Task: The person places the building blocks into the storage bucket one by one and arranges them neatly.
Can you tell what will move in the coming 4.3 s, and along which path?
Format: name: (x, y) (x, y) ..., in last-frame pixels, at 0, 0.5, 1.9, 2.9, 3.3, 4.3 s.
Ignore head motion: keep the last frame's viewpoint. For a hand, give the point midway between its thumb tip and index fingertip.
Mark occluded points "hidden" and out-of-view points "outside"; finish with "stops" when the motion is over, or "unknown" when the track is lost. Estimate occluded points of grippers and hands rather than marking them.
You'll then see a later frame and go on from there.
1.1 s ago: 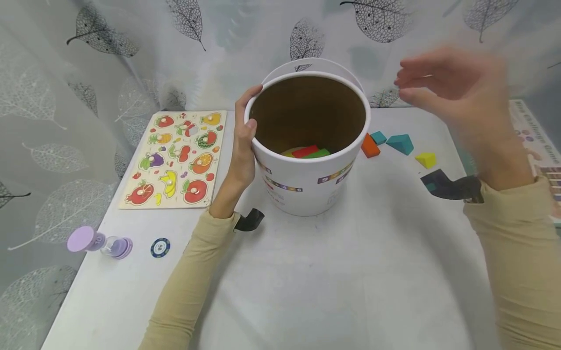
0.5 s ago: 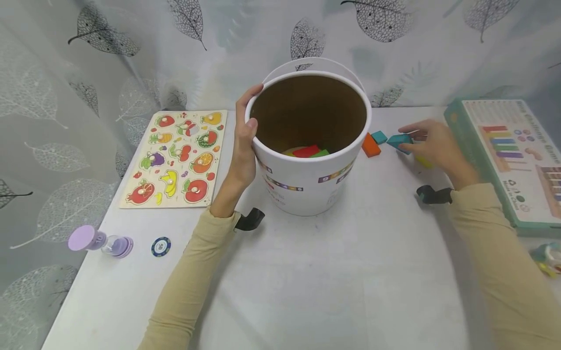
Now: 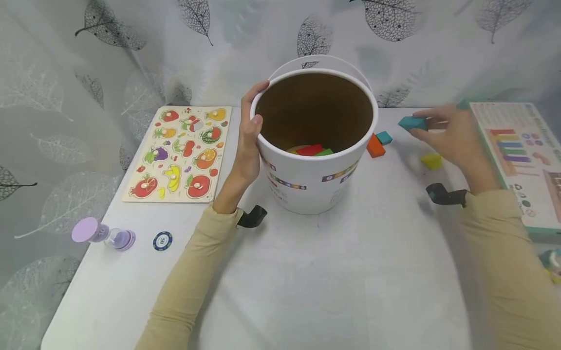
teal triangular block: (414, 123) (368, 80) hidden hidden hidden hidden
yellow triangular block: (431, 161) (431, 161) (431, 161) (431, 157) (416, 93) hidden
right hand: (416, 119) (380, 85) (440, 116) (434, 155) (419, 97) (387, 76)

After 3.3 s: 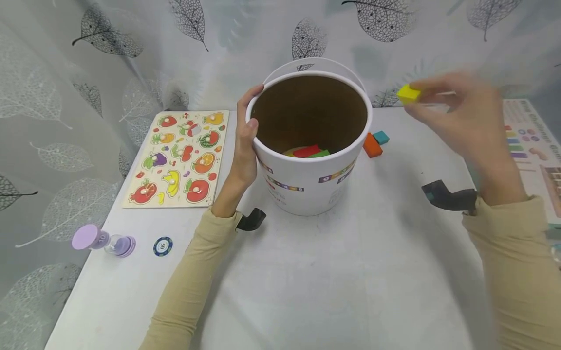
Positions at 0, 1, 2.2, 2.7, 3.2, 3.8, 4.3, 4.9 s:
orange rectangular block: (372, 146) (372, 146) (370, 147) (394, 86) (338, 97) hidden hidden hidden
right hand: (412, 97) (378, 78) (368, 149) (395, 88) (345, 99) (370, 84) (382, 128) unknown

